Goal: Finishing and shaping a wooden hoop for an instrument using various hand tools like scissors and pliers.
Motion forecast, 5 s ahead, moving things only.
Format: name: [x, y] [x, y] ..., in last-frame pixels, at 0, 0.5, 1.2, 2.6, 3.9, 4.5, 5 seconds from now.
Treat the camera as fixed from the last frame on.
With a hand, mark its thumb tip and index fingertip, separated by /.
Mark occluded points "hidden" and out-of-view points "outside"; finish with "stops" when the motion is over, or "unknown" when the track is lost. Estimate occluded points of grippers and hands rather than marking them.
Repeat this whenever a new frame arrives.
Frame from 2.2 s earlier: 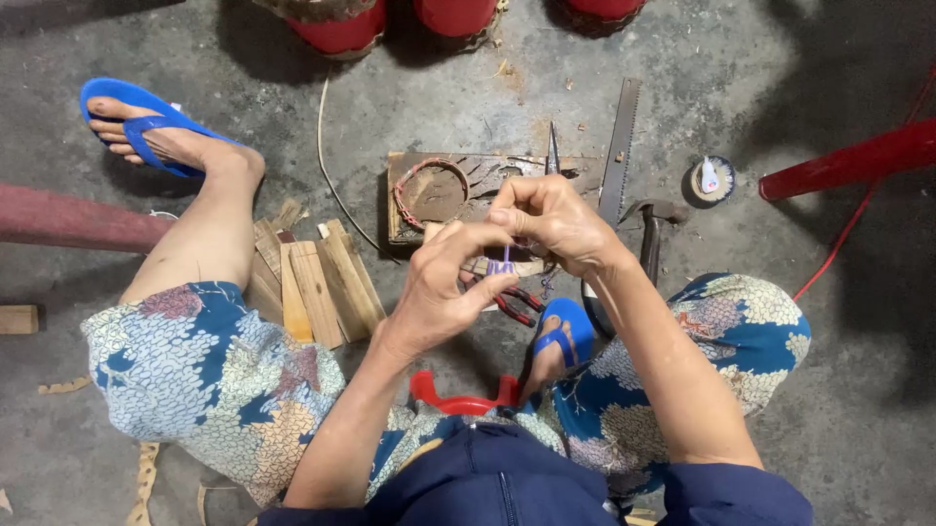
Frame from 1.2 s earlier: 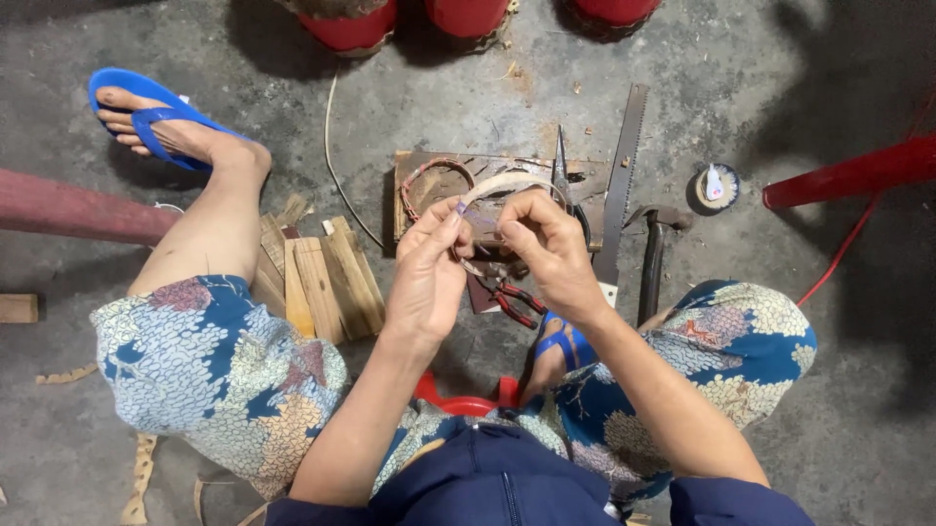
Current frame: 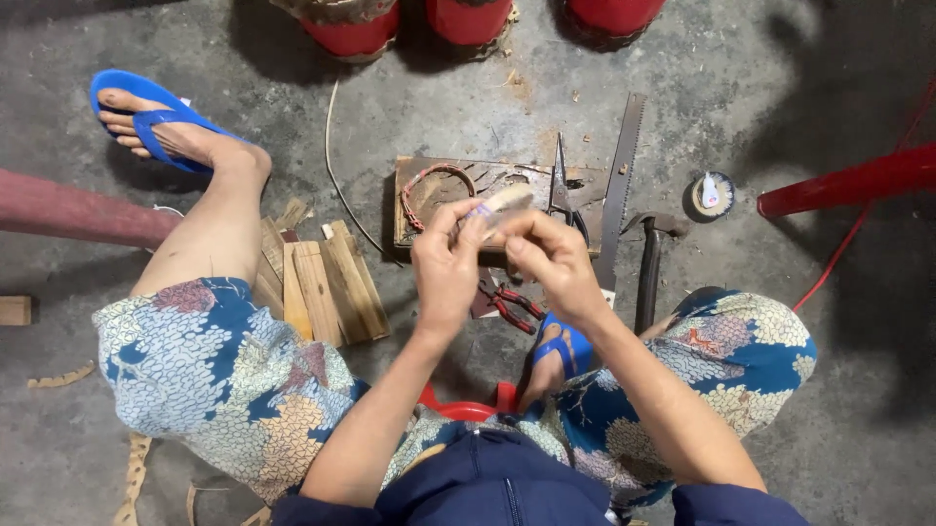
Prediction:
pale wooden hoop with purple binding: [497, 224] [480, 207] [458, 199] [467, 192] [468, 217] [492, 237] [477, 233]
left hand: [478, 217]/[482, 202] [479, 215]/[479, 207] [491, 233]/[487, 208] [477, 251]/[500, 244] [467, 231]/[470, 222] [504, 288]/[515, 281] [471, 244]/[479, 238]
right hand: [509, 242]/[496, 238] [517, 234]/[512, 231] [528, 220]/[515, 214] [506, 207]/[515, 216] [510, 249]/[519, 274] [535, 197]/[545, 222] [576, 183]/[552, 185]

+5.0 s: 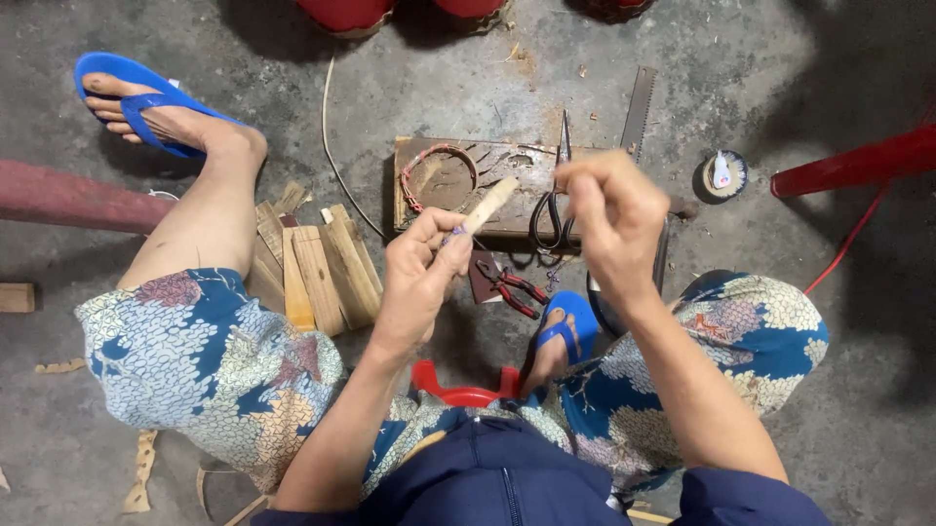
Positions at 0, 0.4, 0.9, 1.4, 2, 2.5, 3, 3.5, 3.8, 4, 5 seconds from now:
pale wooden hoop with purple binding: [474, 222] [467, 213] [478, 231] [477, 220] [469, 210] [499, 239] [489, 215] [485, 203] [483, 204] [458, 195] [437, 192]
left hand: [468, 233]/[476, 227] [460, 228]/[463, 218] [498, 282]/[499, 268] [458, 226]/[464, 208] [459, 220]/[460, 202] [512, 275]/[527, 251] [471, 228]/[474, 211] [483, 239]/[476, 218] [488, 249]/[478, 227] [493, 249]/[476, 230] [492, 247]/[482, 241]
right hand: [576, 167]/[551, 170] [494, 245]/[484, 252] [508, 222]/[512, 227] [541, 208]/[526, 216] [500, 237]/[496, 236] [525, 207]/[522, 208] [491, 243]/[490, 208] [514, 255]/[492, 235] [510, 247]/[505, 238] [499, 242]/[494, 238] [498, 237]/[499, 235]

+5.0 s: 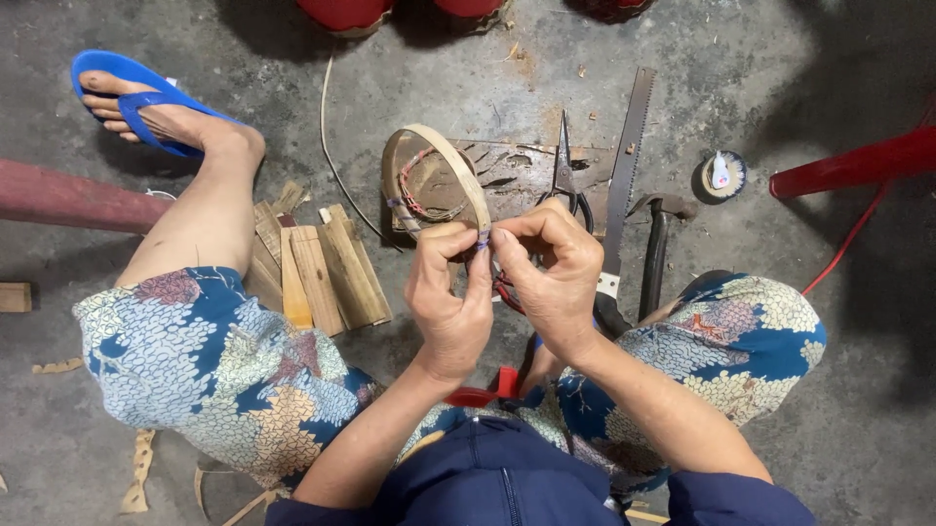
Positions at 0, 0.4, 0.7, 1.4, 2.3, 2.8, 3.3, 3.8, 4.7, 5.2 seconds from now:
pale wooden hoop with purple binding: [436, 184] [441, 184] [425, 189] [435, 187] [493, 180] [477, 189] [457, 178] [440, 181] [441, 176] [461, 157]
left hand: [491, 240]/[481, 234] [487, 246]/[484, 236] [482, 242]/[487, 234] [466, 243]/[490, 221] [471, 225]/[460, 194] [462, 222]/[460, 209] [427, 214]/[419, 195] [409, 213]/[401, 199] [402, 211]/[401, 199] [462, 203]/[469, 183]
right hand: [497, 230]/[498, 228] [498, 228]/[513, 205] [486, 232]/[493, 217] [496, 224]/[494, 236] [532, 185]/[528, 189] [506, 202]/[500, 215] [480, 193]/[486, 176] [463, 195]/[473, 170] [469, 190]/[474, 163] [462, 184]/[474, 155]

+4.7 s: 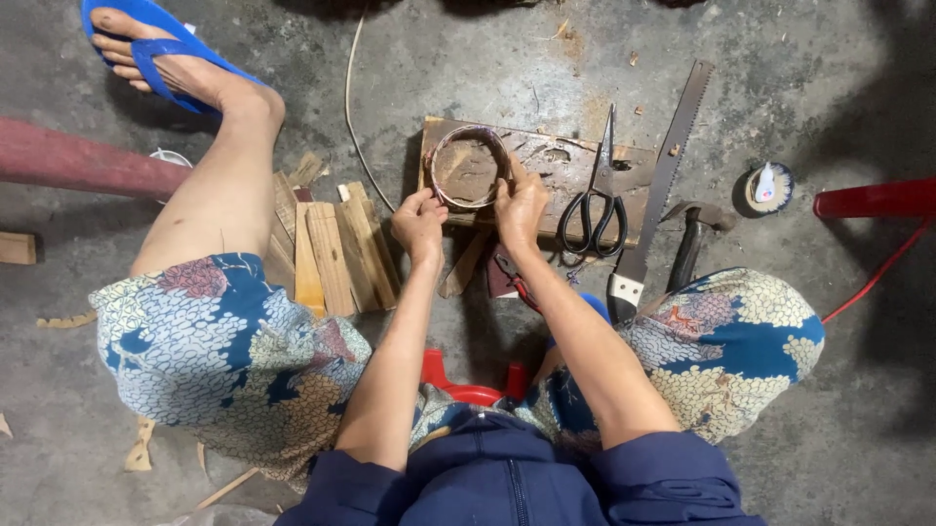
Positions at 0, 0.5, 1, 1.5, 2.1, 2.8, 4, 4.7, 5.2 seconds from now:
pale wooden hoop with purple binding: [471, 167] [504, 161] [522, 188] [504, 218] [519, 266] [532, 344] [434, 287] [483, 392] [528, 329]
black-handled scissors: [600, 183] [600, 183] [600, 183] [600, 183] [600, 183] [600, 183] [602, 189] [593, 188] [589, 207]
left hand: [427, 201]/[426, 188] [505, 217]/[514, 194] [523, 253]/[535, 245] [522, 256]/[536, 228] [499, 246]/[544, 219] [537, 282]/[554, 279] [487, 239]/[494, 230] [514, 312]/[536, 309] [534, 337]/[537, 318]
right hand: [497, 183]/[507, 156] [499, 186]/[514, 154] [514, 217]/[516, 191] [520, 259]/[538, 210] [549, 266]/[538, 262] [561, 282]/[555, 270] [572, 232]/[598, 218] [579, 235]/[597, 226] [606, 216]/[605, 195]

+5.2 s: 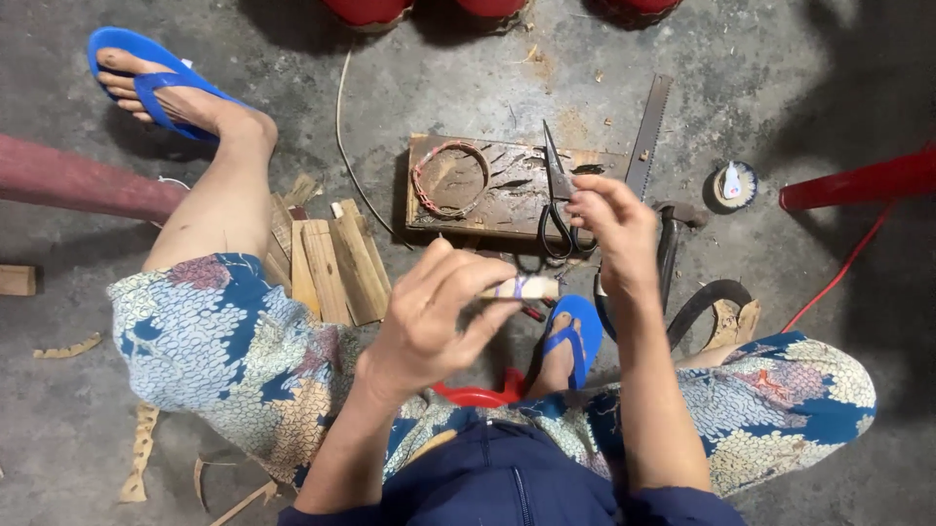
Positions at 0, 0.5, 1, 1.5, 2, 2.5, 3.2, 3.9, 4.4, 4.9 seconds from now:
pale wooden hoop with purple binding: [509, 288] [481, 265] [523, 303] [519, 297] [530, 271] [539, 266] [538, 252] [515, 222] [542, 227] [499, 227]
left hand: [516, 296]/[516, 275] [535, 305]/[548, 299] [544, 318]/[543, 281] [540, 302]/[538, 284] [471, 240]/[495, 265] [468, 227]/[503, 244] [508, 257]/[532, 230] [481, 226]/[494, 219] [467, 255]/[491, 234] [533, 273]/[535, 260]
right hand: [579, 199]/[578, 181] [549, 298]/[546, 286] [571, 312]/[546, 302] [548, 293]/[534, 299] [565, 247]/[569, 205] [571, 215]/[567, 204] [553, 222]/[556, 211] [579, 285]/[570, 268] [606, 261]/[590, 255] [529, 271]/[526, 270]

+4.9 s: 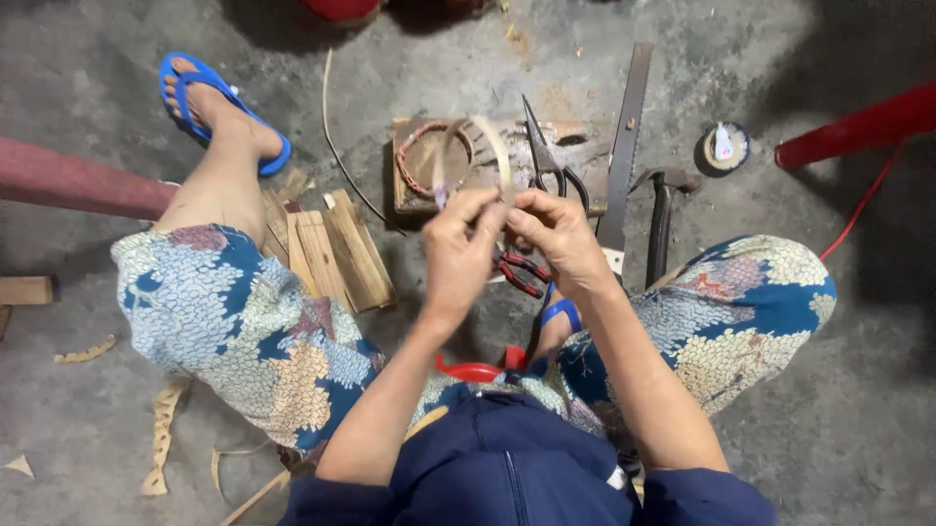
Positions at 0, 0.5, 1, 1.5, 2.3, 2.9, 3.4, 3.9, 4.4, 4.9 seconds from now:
pale wooden hoop with purple binding: [472, 168] [371, 137] [433, 146] [427, 139] [423, 146] [433, 143] [437, 156] [428, 165] [442, 164] [446, 160]
red-handled pliers: [515, 269] [500, 255] [498, 258] [497, 246] [502, 201] [502, 214] [494, 218] [483, 171] [509, 211] [542, 191]
left hand: [506, 205]/[507, 193] [361, 154]/[373, 140] [421, 174]/[438, 167] [421, 179]/[437, 173] [459, 189]/[462, 182] [465, 190]/[467, 185] [454, 189]/[464, 193] [435, 179]/[448, 193] [471, 187]/[485, 172] [461, 181]/[475, 175]
right hand: [506, 211]/[505, 213] [503, 268]/[519, 250] [516, 288]/[521, 253] [493, 274]/[488, 276] [522, 232]/[516, 155] [484, 245]/[503, 190] [492, 252]/[511, 222] [510, 174]/[522, 165] [498, 252]/[497, 218] [529, 226]/[519, 202]

